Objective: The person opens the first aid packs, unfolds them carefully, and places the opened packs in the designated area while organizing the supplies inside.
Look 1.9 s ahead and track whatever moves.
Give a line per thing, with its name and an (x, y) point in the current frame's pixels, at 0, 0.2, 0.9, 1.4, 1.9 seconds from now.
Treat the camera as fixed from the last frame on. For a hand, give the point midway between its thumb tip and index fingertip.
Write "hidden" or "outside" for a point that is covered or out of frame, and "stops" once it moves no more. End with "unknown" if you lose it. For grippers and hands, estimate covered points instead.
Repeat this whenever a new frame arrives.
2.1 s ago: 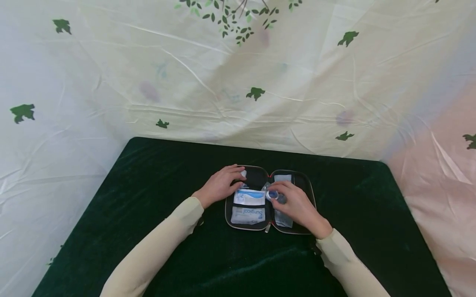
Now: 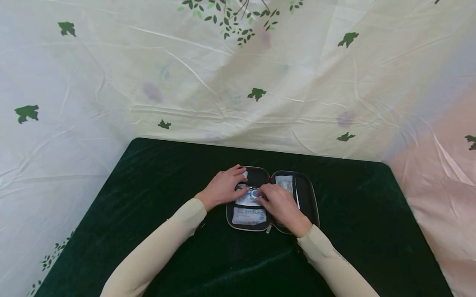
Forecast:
small white tape roll: (255, 194) (255, 193) (257, 189) (258, 186) (260, 182)
left hand: (248, 186) (251, 190) (257, 187) (260, 188) (261, 182)
right hand: (257, 197) (258, 196) (268, 195) stops

